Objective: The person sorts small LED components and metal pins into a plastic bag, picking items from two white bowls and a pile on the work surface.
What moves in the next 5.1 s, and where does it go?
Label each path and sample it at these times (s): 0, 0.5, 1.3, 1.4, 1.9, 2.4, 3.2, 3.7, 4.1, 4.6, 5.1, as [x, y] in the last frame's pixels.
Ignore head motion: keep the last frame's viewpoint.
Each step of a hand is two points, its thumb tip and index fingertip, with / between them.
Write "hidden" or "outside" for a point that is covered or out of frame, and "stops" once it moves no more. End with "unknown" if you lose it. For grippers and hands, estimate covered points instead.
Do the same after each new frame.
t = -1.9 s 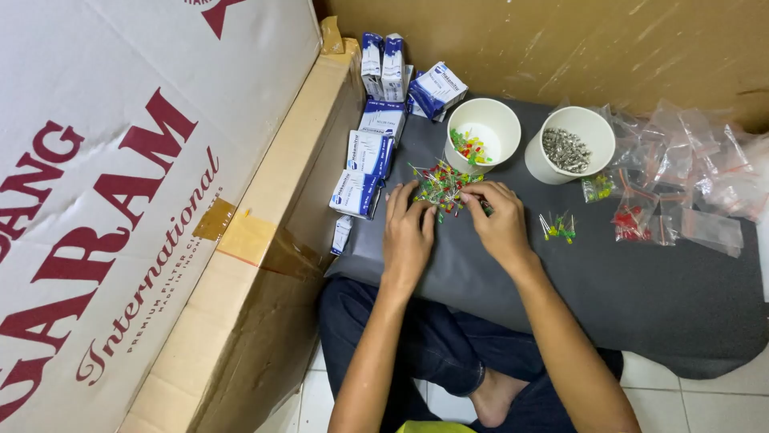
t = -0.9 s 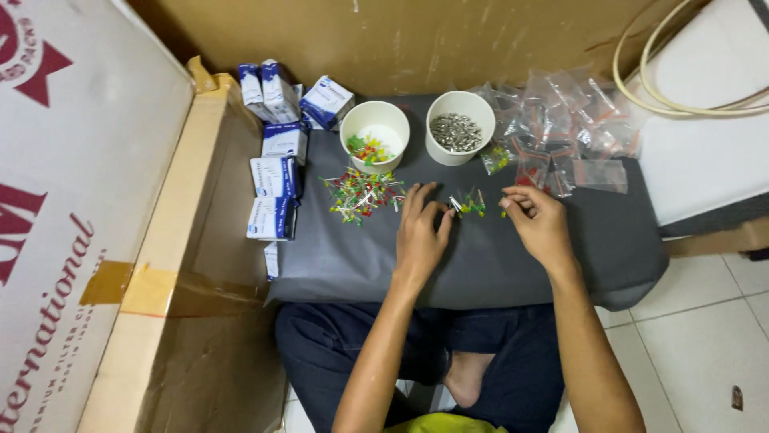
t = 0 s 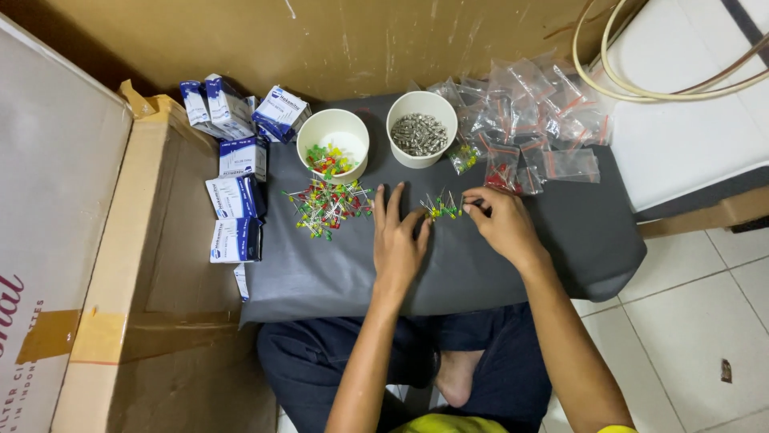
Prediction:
left hand: [430, 221]/[426, 213] [435, 218]/[433, 204] [431, 222]/[432, 215] [429, 222]/[430, 214] [405, 227]/[402, 216] [317, 246]/[308, 236] [321, 243]/[307, 238] [316, 244]/[308, 242] stops
right hand: [471, 209]/[464, 196] [469, 218]/[463, 194] [465, 216]/[460, 200] [467, 217]/[461, 200] [435, 215]/[427, 198] [342, 244]/[332, 231] [333, 230]/[330, 224] [337, 223]/[335, 216] [334, 234]/[323, 226] [335, 235]/[332, 229] [334, 228]/[334, 222]

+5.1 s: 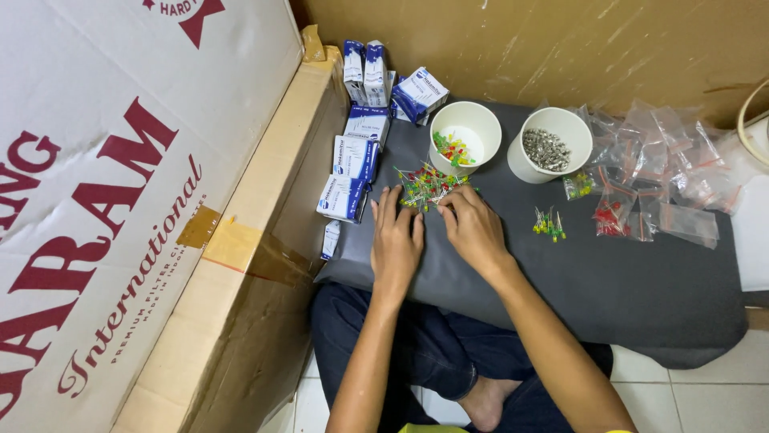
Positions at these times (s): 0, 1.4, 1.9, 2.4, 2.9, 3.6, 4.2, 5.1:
small clear zip bag with red seal: [688, 224] [688, 224] [688, 224] [688, 224] [688, 224] [684, 217] [688, 220] [547, 198]
left hand: [421, 217]/[416, 213] [551, 233]/[545, 229] [557, 233]/[554, 226] [562, 232]/[566, 225] [669, 254]/[675, 241] [696, 242]/[728, 215] [736, 237]/[744, 199] [559, 199]/[556, 184]
right hand: [441, 210]/[443, 205] [577, 234]/[582, 232] [574, 233]/[583, 228] [610, 233]/[611, 229] [716, 247]/[733, 241] [706, 239]/[729, 208] [729, 243]/[727, 234] [571, 217]/[572, 211]

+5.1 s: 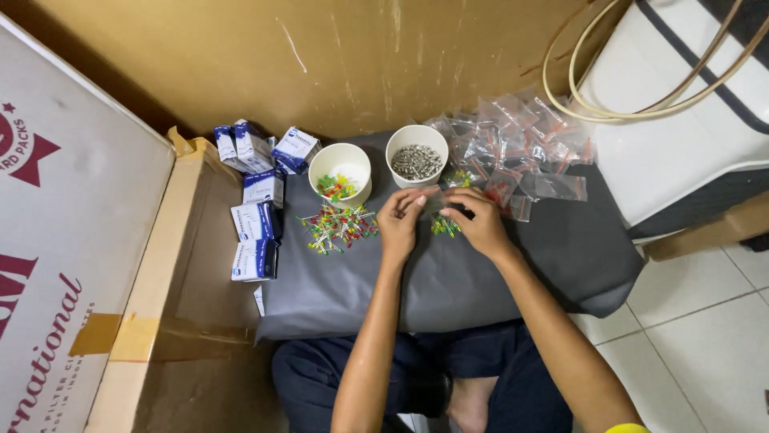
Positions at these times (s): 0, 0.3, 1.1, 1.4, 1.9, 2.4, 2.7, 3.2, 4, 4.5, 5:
small clear zip bag with red seal: [428, 197] [425, 194] [418, 197] [421, 198] [424, 202] [423, 203] [425, 207] [432, 213] [431, 205] [425, 203] [417, 202]
left hand: [420, 196]/[413, 184] [419, 196]/[412, 186] [414, 201]/[413, 192] [415, 203]/[415, 195] [418, 205]/[418, 198] [418, 206]/[418, 198] [422, 209]/[420, 200] [432, 216]/[432, 207] [429, 209]/[429, 203] [421, 205]/[420, 200] [411, 204]/[410, 200]
right hand: [441, 207]/[439, 201] [441, 199]/[439, 196] [442, 210]/[444, 208] [438, 204]/[440, 205] [440, 204]/[438, 203] [444, 200]/[442, 201] [463, 187]/[461, 191] [451, 196]/[449, 199] [445, 200]/[439, 190] [445, 200]/[441, 190] [439, 211]/[440, 211]

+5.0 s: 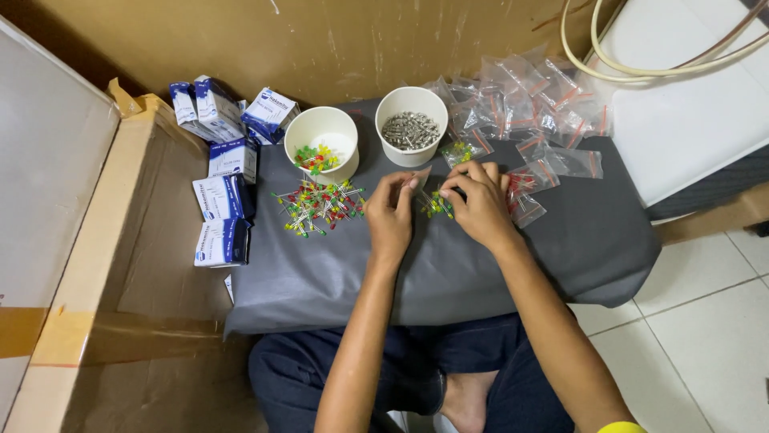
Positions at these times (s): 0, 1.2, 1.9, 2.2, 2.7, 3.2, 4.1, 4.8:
small clear zip bag with red seal: [418, 182] [418, 185] [431, 187] [433, 188] [428, 186] [403, 174] stops
left hand: [413, 182]/[412, 177] [417, 182]/[413, 177] [437, 192]/[436, 182] [435, 191]/[434, 181] [431, 189]/[431, 180] [403, 177]/[400, 169] stops
right hand: [443, 192]/[445, 192] [449, 177]/[449, 179] [449, 179]/[452, 173] [451, 177]/[456, 172] [447, 178]/[440, 173] [427, 212]/[427, 195] [430, 204]/[431, 201] [433, 206]/[433, 203]

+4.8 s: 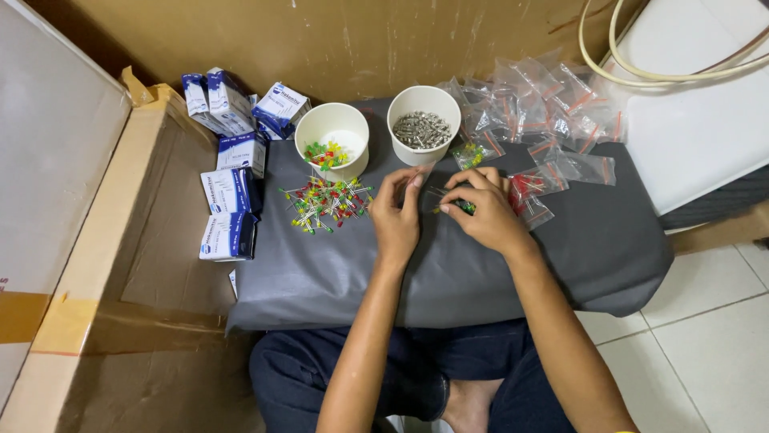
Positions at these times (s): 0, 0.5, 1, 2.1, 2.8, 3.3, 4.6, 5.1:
small clear zip bag with red seal: [419, 177] [428, 183] [445, 193] [449, 199] [439, 185] [436, 184] [436, 188] [431, 183]
green LED: hidden [455, 190] [469, 182] [462, 194] hidden hidden hidden hidden
left hand: [419, 178]/[417, 173] [425, 183]/[424, 177] [450, 195]/[445, 189] [456, 203]/[458, 194] [440, 187]/[437, 178] [440, 187]/[436, 179] [434, 185]/[431, 179] [431, 184]/[429, 178]
right hand: [445, 209]/[445, 205] [457, 186]/[455, 187] [483, 177]/[482, 178] [466, 188]/[467, 189] [470, 187]/[487, 156] [458, 201]/[461, 167] [477, 201]/[470, 192] [471, 189]/[469, 189]

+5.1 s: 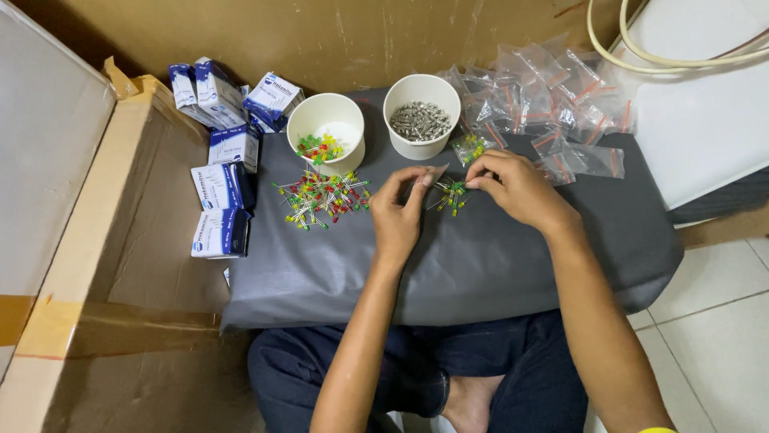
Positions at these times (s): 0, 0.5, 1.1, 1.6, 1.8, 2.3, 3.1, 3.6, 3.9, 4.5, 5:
small clear zip bag with red seal: [431, 178] [432, 177] [436, 183] [441, 188] [442, 188] [447, 187] [450, 187] [445, 185] [441, 185] [442, 185] [426, 184]
pinch of green LEDs: [458, 186] [455, 187] [467, 169] [458, 176] [458, 180] [457, 180] [459, 183] hidden hidden hidden hidden
left hand: [430, 179]/[429, 172] [430, 177]/[429, 173] [435, 181]/[433, 178] [445, 188]/[441, 181] [447, 189]/[445, 182] [447, 188]/[445, 179] [451, 192]/[450, 182] [444, 189]/[443, 179] [435, 182]/[435, 172] [431, 183]/[438, 173] [422, 179]/[421, 174]
right hand: [472, 183]/[471, 183] [469, 182]/[466, 182] [474, 163]/[475, 164] [473, 165]/[472, 172] [473, 169]/[471, 174] [472, 169]/[464, 173] [469, 170]/[472, 170] [461, 180]/[454, 170] [459, 180]/[458, 177] [460, 175]/[456, 178] [457, 187]/[455, 182]

